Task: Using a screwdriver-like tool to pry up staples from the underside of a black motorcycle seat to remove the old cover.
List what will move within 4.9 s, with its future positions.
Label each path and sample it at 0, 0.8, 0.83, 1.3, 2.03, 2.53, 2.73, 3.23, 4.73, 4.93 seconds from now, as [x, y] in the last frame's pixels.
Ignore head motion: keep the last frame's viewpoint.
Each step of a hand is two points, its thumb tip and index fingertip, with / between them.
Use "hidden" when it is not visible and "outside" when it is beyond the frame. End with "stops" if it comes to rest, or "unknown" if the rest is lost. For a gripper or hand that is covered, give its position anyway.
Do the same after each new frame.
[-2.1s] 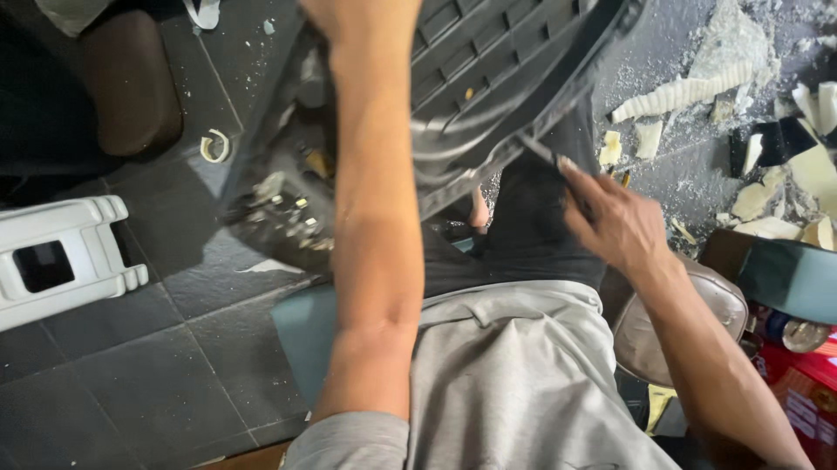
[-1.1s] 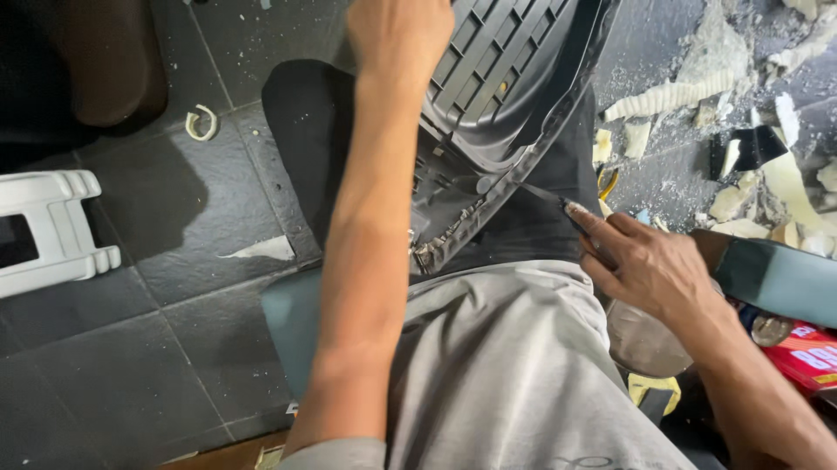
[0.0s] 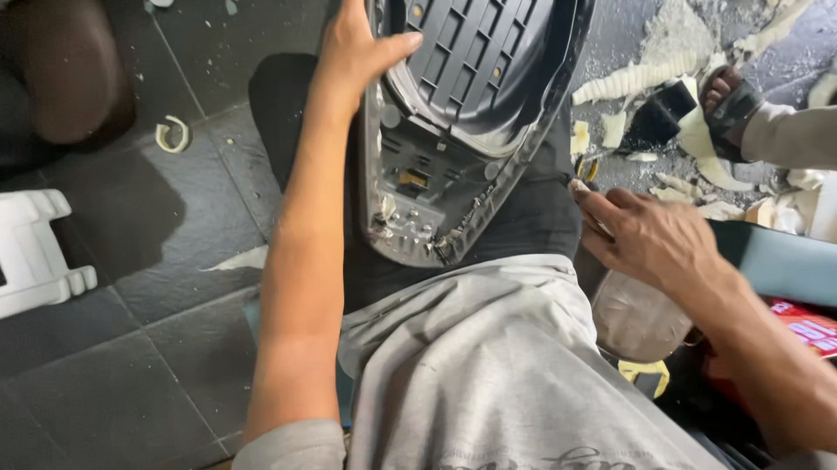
black plastic motorcycle seat base: [471, 65] [475, 66] [476, 66] [473, 69] [506, 22] [480, 38] [488, 47] [482, 44] [497, 64] [491, 65]
black-handled metal prying tool: [575, 187] [583, 193] [583, 192] [567, 220] [564, 234] [570, 231] [579, 224] [551, 229] [585, 214] [557, 231]
left hand: [422, 43]/outside [404, 35]/outside [401, 35]/outside [391, 47]/outside [405, 41]/outside [421, 60]/outside [421, 50]/outside [411, 49]/outside [430, 63]/outside [426, 50]/outside
right hand: [585, 237]/[583, 194] [609, 247]/[600, 203] [609, 245]/[598, 204] [579, 277]/[580, 244] [563, 267]/[567, 244] [579, 281]/[576, 239] [590, 280]/[588, 238] [553, 270]/[553, 244] [604, 256]/[588, 226] [559, 265]/[567, 236]

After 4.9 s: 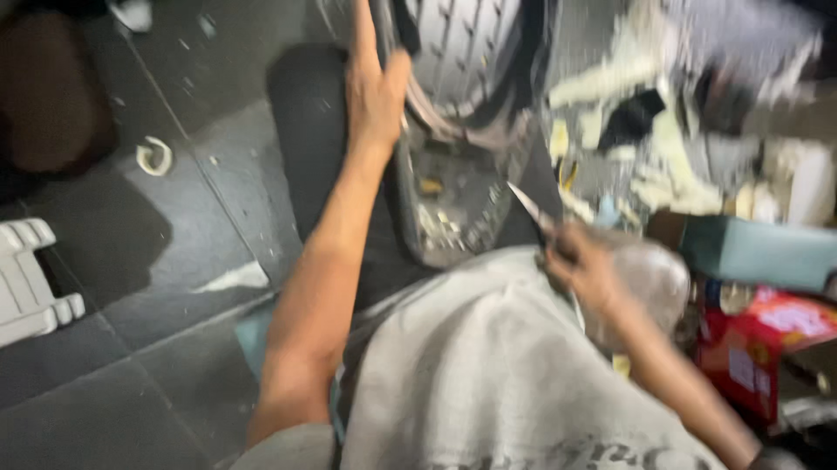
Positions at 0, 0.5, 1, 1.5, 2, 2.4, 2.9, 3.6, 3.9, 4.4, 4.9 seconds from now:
black plastic motorcycle seat base: [464, 59] [476, 53] [472, 52] [483, 52] [487, 55] [482, 59] [494, 55] [495, 59] [496, 63] [494, 54] [491, 49]
black-handled metal prying tool: [543, 219] [581, 212] [548, 225] [572, 229] [559, 241] [554, 237] [572, 245] [568, 252] [575, 241] [567, 253] [610, 245]
left hand: [399, 48]/outside [412, 55]/outside [412, 48]/outside [419, 54]/outside [425, 56]/outside [430, 47]/outside [433, 45]/outside [436, 51]/outside [445, 47]/outside [436, 52]/outside [437, 68]/[385, 7]
right hand: [547, 252]/[553, 223] [591, 263]/[580, 229] [554, 264]/[560, 239] [593, 281]/[574, 239] [560, 290]/[561, 259] [555, 277]/[553, 240] [578, 291]/[570, 255] [576, 305]/[572, 271] [586, 287]/[571, 253] [561, 299]/[567, 271] [630, 309]/[618, 263]

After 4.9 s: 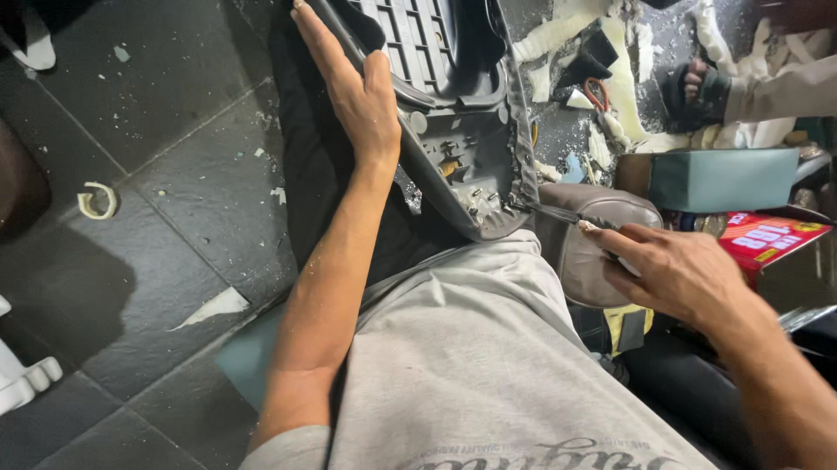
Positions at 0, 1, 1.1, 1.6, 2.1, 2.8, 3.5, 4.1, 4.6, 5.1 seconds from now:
black plastic motorcycle seat base: [421, 42] [413, 38] [402, 35] [415, 37] [404, 30] [407, 32] [400, 20] [414, 48] stops
black-handled metal prying tool: [578, 219] [570, 203] [544, 214] [574, 231] [554, 216] [544, 224] [523, 240] [558, 222] [533, 229] [553, 221]
left hand: [370, 69]/[302, 16] [367, 67]/[296, 17] [359, 65]/[288, 15] [374, 67]/[305, 15] [372, 72]/[306, 18] [362, 62]/[292, 13] [360, 64]/[283, 20] [376, 100]/[312, 80] [375, 93]/[306, 71] [380, 105]/[312, 82]
right hand: [607, 280]/[588, 235] [590, 258]/[566, 212] [558, 260]/[547, 220] [584, 293]/[579, 242] [552, 272]/[553, 229] [546, 281]/[549, 243] [531, 273]/[528, 243] [579, 274]/[569, 234] [545, 269]/[546, 242] [572, 274]/[561, 227]

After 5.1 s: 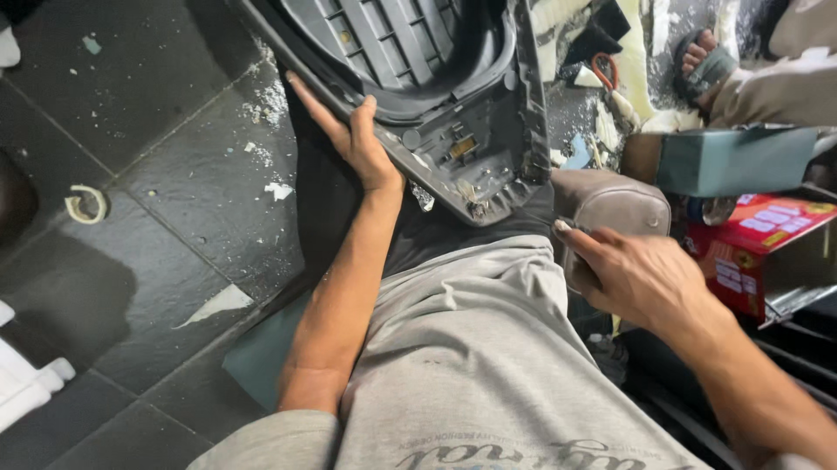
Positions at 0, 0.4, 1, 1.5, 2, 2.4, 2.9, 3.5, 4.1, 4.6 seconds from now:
black plastic motorcycle seat base: [399, 46] [400, 46] [424, 52] [405, 57] [399, 48] [388, 53] [335, 13] outside [168, 124] [273, 189]
black-handled metal prying tool: [556, 226] [534, 244] [530, 244] [520, 233] [542, 240] [505, 255] [499, 231] [571, 206] [439, 192] [361, 169]
left hand: [369, 112]/[293, 88] [365, 114]/[291, 92] [376, 112]/[305, 87] [367, 111]/[292, 88] [367, 109]/[295, 91] [366, 108]/[292, 88] [349, 102]/[267, 77] outside [288, 315]/[268, 306] outside
right hand: [576, 282]/[565, 232] [541, 289]/[542, 259] [534, 299]/[533, 263] [540, 290]/[525, 248] [555, 292]/[545, 254] [514, 286]/[510, 260] [514, 279]/[504, 253] [559, 245]/[575, 184] [446, 232]/[433, 178] [391, 209]/[370, 170]

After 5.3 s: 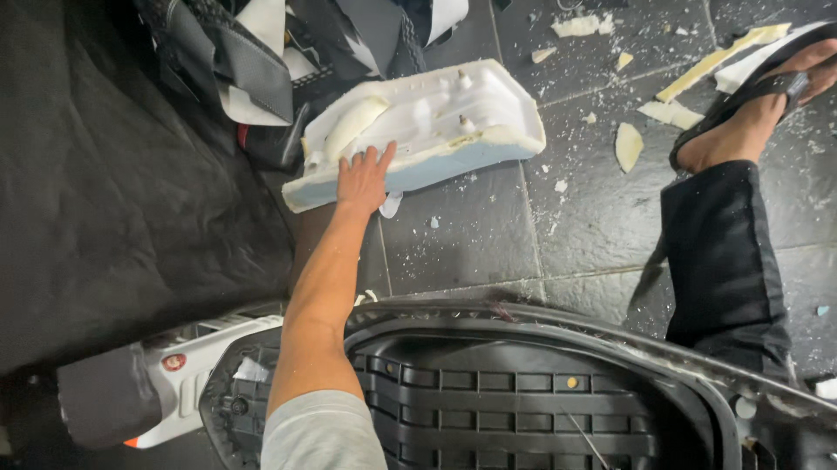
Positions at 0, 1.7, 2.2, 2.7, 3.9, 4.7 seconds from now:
black plastic motorcycle seat base: [504, 405] [479, 399] [472, 398] [476, 409] [486, 413] [496, 397]
black-handled metal prying tool: [591, 444] outside outside outside outside outside
white and blue foam seat cushion: [418, 131] [433, 285] [433, 285] [433, 285] [433, 285] hidden
left hand: [378, 187]/[397, 146] [512, 383]/[503, 355] [509, 381]/[494, 355] [516, 408]/[500, 370] [525, 407]/[523, 387] [543, 392]/[540, 377]
right hand: [702, 139]/[746, 102] outside outside outside outside outside

